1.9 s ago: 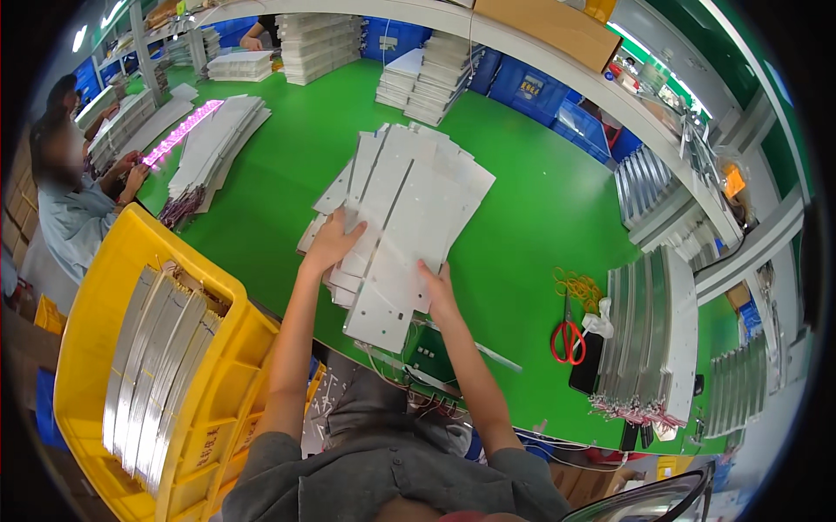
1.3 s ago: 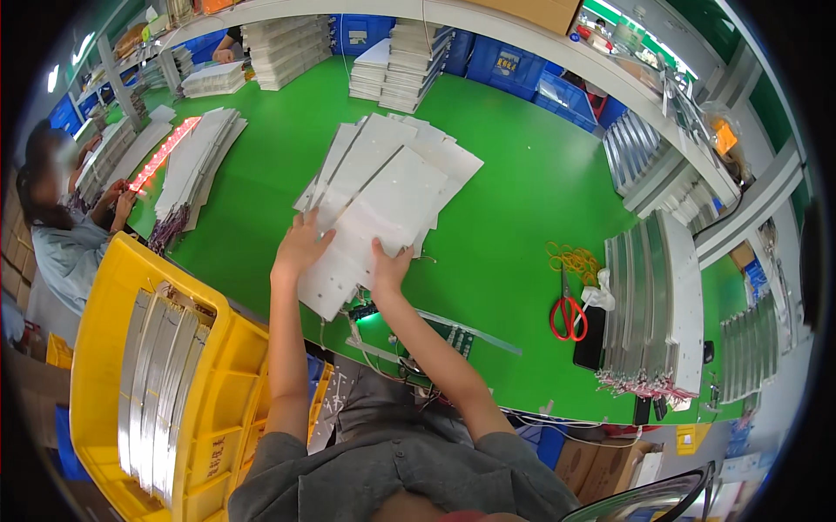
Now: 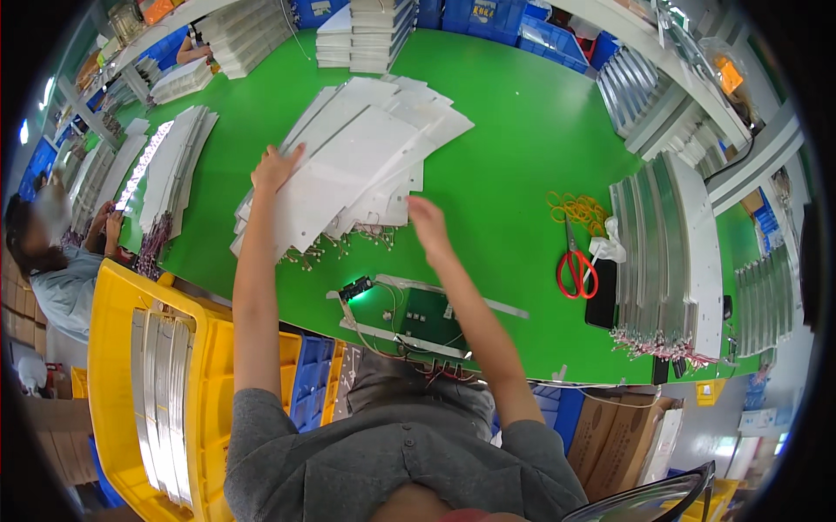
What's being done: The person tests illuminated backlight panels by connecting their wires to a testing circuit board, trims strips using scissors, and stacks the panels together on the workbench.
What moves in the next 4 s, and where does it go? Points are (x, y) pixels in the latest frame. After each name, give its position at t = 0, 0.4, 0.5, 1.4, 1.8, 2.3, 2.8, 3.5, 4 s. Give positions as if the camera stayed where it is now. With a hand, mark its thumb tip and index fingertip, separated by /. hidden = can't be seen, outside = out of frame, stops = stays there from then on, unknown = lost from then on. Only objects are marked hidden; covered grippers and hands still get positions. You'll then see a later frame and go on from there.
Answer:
long white backlight panel: (342, 174) (339, 179) (340, 175) (341, 164) (332, 155) (329, 151) (333, 171) hidden hidden
fanned pile of white wired panels: (350, 163) (352, 169) (351, 165) (353, 155) (340, 147) (332, 135) (343, 125) (351, 128) (351, 128)
bunch of white backlight panels: hidden hidden hidden hidden hidden hidden (330, 156) (371, 153) (382, 170)
left hand: (305, 148)/(269, 148) (305, 147)/(272, 149) (304, 147)/(272, 148) (305, 133)/(277, 136) (298, 122)/(272, 120) (294, 119)/(264, 117) (289, 105)/(273, 110) (351, 156)/(327, 131) (367, 182)/(339, 155)
right hand: (405, 208)/(404, 201) (416, 203)/(410, 206) (407, 203)/(399, 210) (387, 213)/(386, 215) (357, 206)/(358, 210) (333, 194)/(334, 203) (333, 168)/(337, 183) (375, 175)/(364, 184) (393, 192)/(378, 198)

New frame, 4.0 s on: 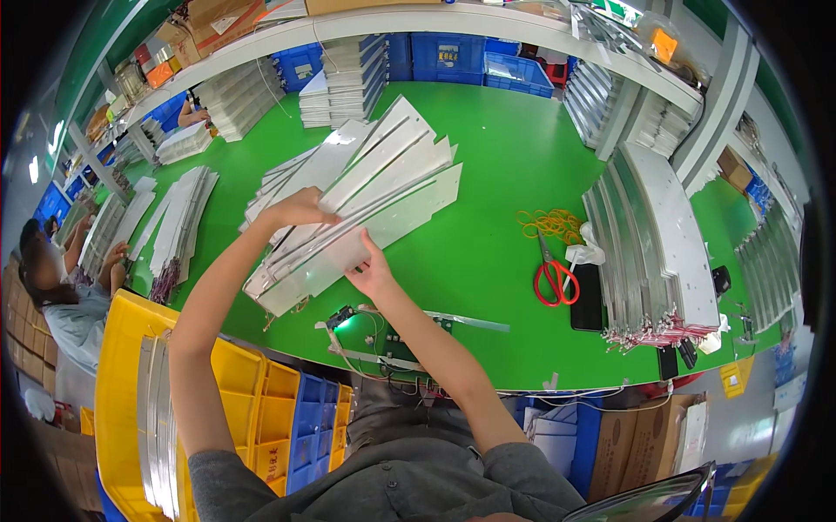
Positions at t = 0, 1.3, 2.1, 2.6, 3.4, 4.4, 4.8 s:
bunch of white backlight panels: (355, 211) (401, 219) (407, 219) (407, 221) (409, 221) (409, 249) (401, 249)
left hand: (340, 221)/(317, 202) (380, 229)/(358, 214) (375, 238)/(364, 223) (376, 234)/(368, 225) (378, 244)/(363, 229) (395, 228)/(389, 240) (395, 223)/(390, 252)
right hand: (366, 229)/(357, 239) (404, 269)/(410, 229) (412, 270)/(415, 238) (418, 279)/(414, 244) (415, 272)/(419, 240) (424, 280)/(422, 257) (417, 276)/(410, 255)

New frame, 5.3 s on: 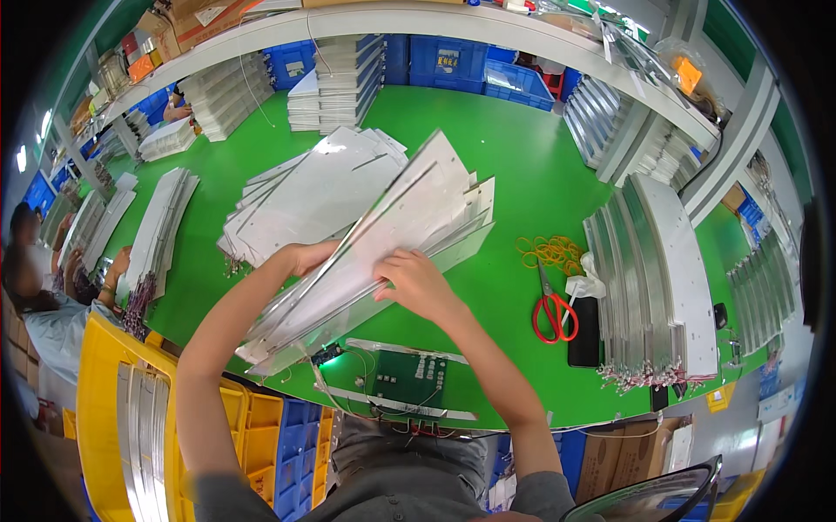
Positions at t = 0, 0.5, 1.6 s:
left hand: (360, 245)/(366, 264) (350, 232)/(356, 236) (352, 216)/(353, 219)
right hand: (382, 298)/(385, 281) (388, 307)/(376, 250) (394, 302)/(388, 269)

